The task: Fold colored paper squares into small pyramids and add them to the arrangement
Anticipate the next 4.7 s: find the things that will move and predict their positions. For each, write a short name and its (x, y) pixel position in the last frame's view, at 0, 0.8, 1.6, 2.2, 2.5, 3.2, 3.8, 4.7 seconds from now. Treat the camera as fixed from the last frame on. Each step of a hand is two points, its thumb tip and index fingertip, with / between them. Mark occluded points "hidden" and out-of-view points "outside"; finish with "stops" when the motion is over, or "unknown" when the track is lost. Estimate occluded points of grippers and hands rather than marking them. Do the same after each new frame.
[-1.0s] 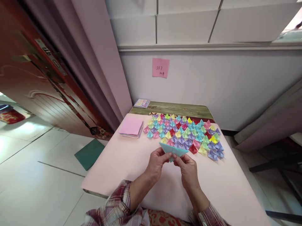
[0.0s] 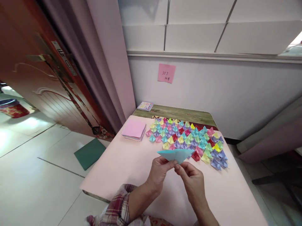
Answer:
light blue folded paper: (177, 155) (178, 155) (174, 169) (172, 165) (175, 169) (178, 181) (171, 163) (173, 169)
left hand: (178, 161)/(178, 160) (168, 154)/(168, 151) (172, 166)/(175, 166) (173, 164)/(175, 165) (170, 172)/(178, 161) (175, 186)/(181, 166) (177, 171)/(180, 180) (167, 159)/(167, 168)
right hand: (177, 166)/(178, 167) (176, 164)/(177, 170) (177, 172)/(175, 171) (175, 169)/(175, 163) (174, 168)/(174, 163) (178, 175)/(177, 173) (175, 167)/(174, 168) (176, 167)/(178, 174)

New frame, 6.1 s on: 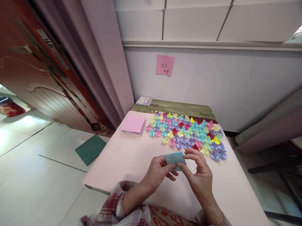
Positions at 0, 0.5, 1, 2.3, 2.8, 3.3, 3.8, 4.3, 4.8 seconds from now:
light blue folded paper: (175, 160) (174, 160) (174, 159) (173, 158) (174, 160) (175, 161) (175, 169) (174, 164) (176, 169)
left hand: (178, 164)/(179, 163) (177, 163)/(179, 162) (176, 163)/(179, 162) (177, 164)/(173, 162) (173, 161)/(171, 146) (175, 164)/(177, 160) (176, 168)/(175, 170) (177, 171)/(175, 169) (173, 165)/(175, 171)
right hand: (182, 163)/(185, 159) (183, 162)/(184, 155) (182, 167)/(178, 164) (179, 166)/(178, 165) (179, 166)/(179, 160) (181, 166)/(179, 161) (177, 170)/(175, 171) (177, 168)/(178, 174) (180, 165)/(177, 170)

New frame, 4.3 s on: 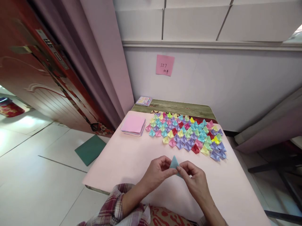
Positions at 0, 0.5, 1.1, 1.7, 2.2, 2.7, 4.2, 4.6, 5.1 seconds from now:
light blue folded paper: (175, 164) (177, 168) (177, 167) (172, 163) (173, 162) (172, 164) (174, 180) (178, 197) (177, 206)
left hand: (178, 171)/(175, 169) (174, 165)/(175, 171) (176, 162)/(176, 167) (173, 168)/(177, 158) (173, 159)/(170, 149) (173, 163)/(170, 156) (179, 183)/(173, 168) (178, 202)/(175, 183) (179, 221)/(178, 204)
right hand: (177, 168)/(178, 173) (180, 164)/(177, 170) (176, 165)/(176, 168) (178, 167)/(174, 162) (179, 165)/(176, 159) (177, 171)/(178, 161) (185, 182)/(184, 177) (180, 187)/(182, 195) (179, 190)/(178, 189)

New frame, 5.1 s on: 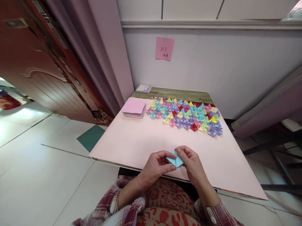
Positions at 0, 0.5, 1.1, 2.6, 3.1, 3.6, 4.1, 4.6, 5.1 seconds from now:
light blue folded paper: (176, 161) (172, 159) (172, 159) (170, 158) (172, 159) (174, 162) (173, 162) (174, 158) (177, 163)
left hand: (178, 167)/(177, 159) (170, 155)/(172, 153) (172, 156)/(170, 152) (169, 151)/(167, 153) (172, 156)/(170, 157) (173, 157)/(171, 160) (173, 159)/(170, 149) (175, 158)/(173, 161) (176, 160)/(174, 166)
right hand: (178, 150)/(176, 151) (174, 159)/(173, 160) (176, 158)/(176, 153) (175, 163)/(174, 162) (176, 161)/(174, 163) (179, 160)/(176, 162) (175, 162)/(173, 166) (178, 160)/(177, 164) (178, 160)/(177, 164)

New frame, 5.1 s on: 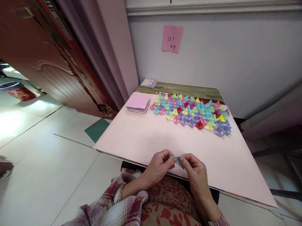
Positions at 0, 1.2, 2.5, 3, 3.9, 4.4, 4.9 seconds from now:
light blue folded paper: (179, 161) (176, 154) (176, 156) (176, 161) (176, 160) (176, 161) (178, 156)
right hand: (180, 158)/(179, 162) (180, 156)/(178, 156) (180, 159)/(180, 154) (178, 160)/(177, 156) (178, 163)/(177, 156) (183, 171)/(175, 167) (179, 163)/(177, 162)

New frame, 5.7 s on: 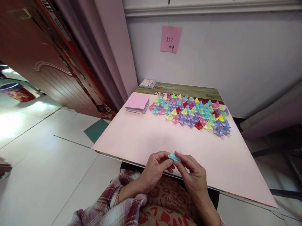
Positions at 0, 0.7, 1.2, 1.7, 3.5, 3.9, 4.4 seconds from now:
light blue folded paper: (174, 158) (174, 161) (175, 160) (173, 159) (180, 133) (177, 132) (166, 132)
left hand: (175, 160)/(178, 160) (176, 162)/(177, 160) (177, 162)/(176, 160) (173, 159)/(173, 162) (155, 132)/(154, 133) (160, 132)/(159, 135) (157, 134)/(158, 134)
right hand: (176, 163)/(175, 154) (178, 163)/(175, 163) (177, 163)/(176, 164) (173, 161)/(172, 163) (185, 133)/(186, 135) (178, 133)/(179, 134) (177, 134)/(174, 133)

